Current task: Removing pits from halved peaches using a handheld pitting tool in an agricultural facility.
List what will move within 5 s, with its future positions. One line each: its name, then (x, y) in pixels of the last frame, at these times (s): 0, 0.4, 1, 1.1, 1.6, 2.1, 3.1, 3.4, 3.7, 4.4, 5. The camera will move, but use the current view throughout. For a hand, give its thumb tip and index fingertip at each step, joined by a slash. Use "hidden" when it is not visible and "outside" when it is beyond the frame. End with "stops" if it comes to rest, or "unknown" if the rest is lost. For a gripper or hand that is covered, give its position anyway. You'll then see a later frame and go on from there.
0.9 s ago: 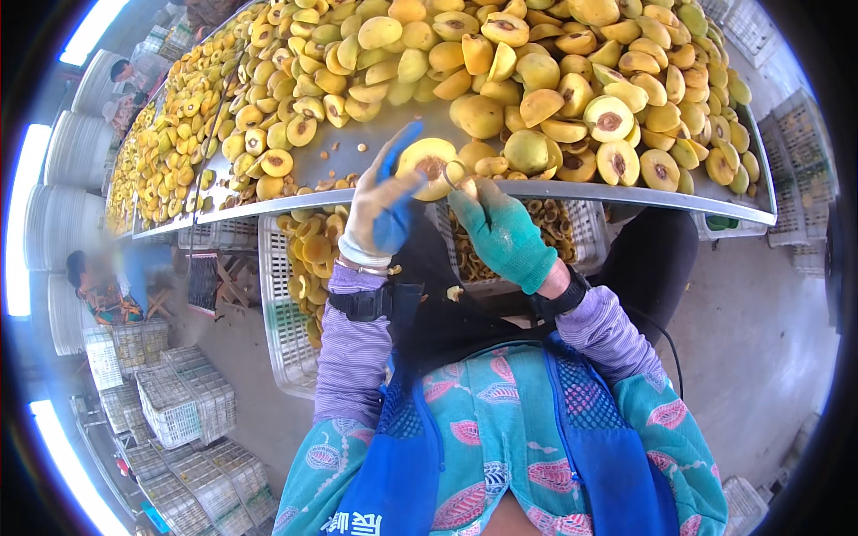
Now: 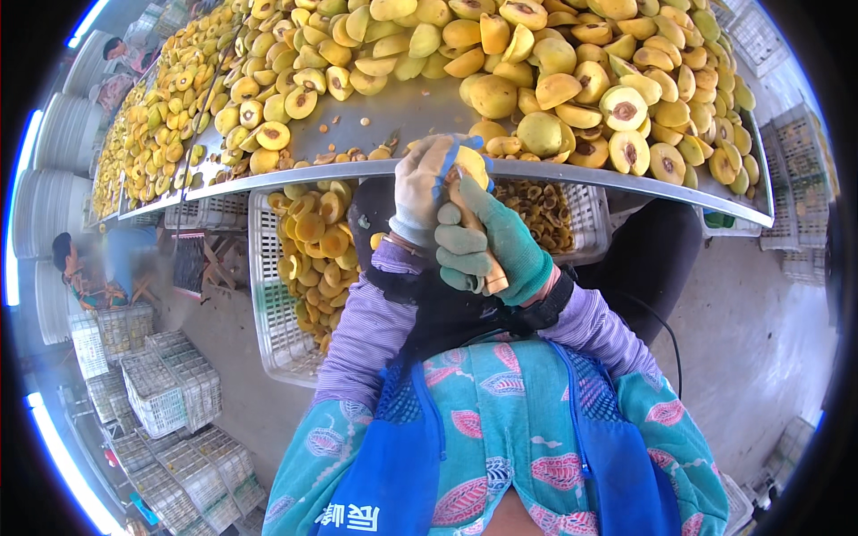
wooden-handled pitting tool: (477, 236) (454, 247) (516, 225) (517, 188) (479, 165) (457, 176) (472, 237) (466, 241) (466, 234) (451, 243) (430, 254)
yellow peach half: (468, 169) (381, 196) hidden hidden hidden hidden hidden hidden hidden hidden hidden
yellow peach half: (492, 96) (492, 96) (486, 90) (474, 86) (433, 147) (429, 158) (453, 167) (465, 176) (464, 180) (424, 194) (392, 203)
left hand: (452, 146)/(466, 143) (363, 169)/(391, 164) (480, 85)/(467, 70) (402, 76)/(448, 77) (394, 119)/(439, 107) (427, 159)/(414, 126) (435, 142)/(442, 134) (453, 142)/(464, 141) (461, 151)/(473, 147) (425, 164)/(443, 170) (382, 174)/(413, 173)
right hand: (470, 179)/(454, 217) (456, 194)/(449, 234) (517, 179)/(499, 201) (510, 168)/(495, 187) (470, 170)/(468, 190) (450, 181)/(456, 191) (458, 183)/(436, 207) (462, 186)/(448, 228) (457, 188)/(454, 233) (435, 201)/(440, 248) (423, 214)/(418, 255)

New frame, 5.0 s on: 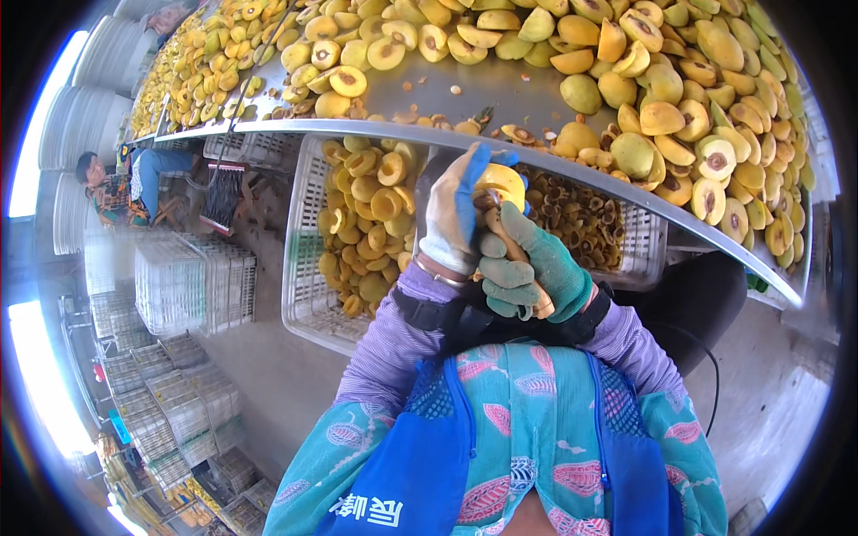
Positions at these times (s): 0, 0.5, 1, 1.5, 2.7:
wooden-handled pitting tool: (513, 251) (520, 247) (558, 249) (496, 160) (525, 248)
yellow peach half: (499, 190) (474, 189) hidden hidden hidden
yellow peach half: (349, 80) (349, 80) (351, 83) (481, 140) hidden
left hand: (478, 152)/(507, 159) (448, 155)/(476, 155) (359, 87)/(356, 84) (483, 137)/(478, 105) (331, 114)/(313, 110)
right hand: (514, 206)/(503, 250) (526, 201)/(513, 243) (556, 206)/(546, 229) (492, 174)/(499, 173) (524, 209)/(511, 242)

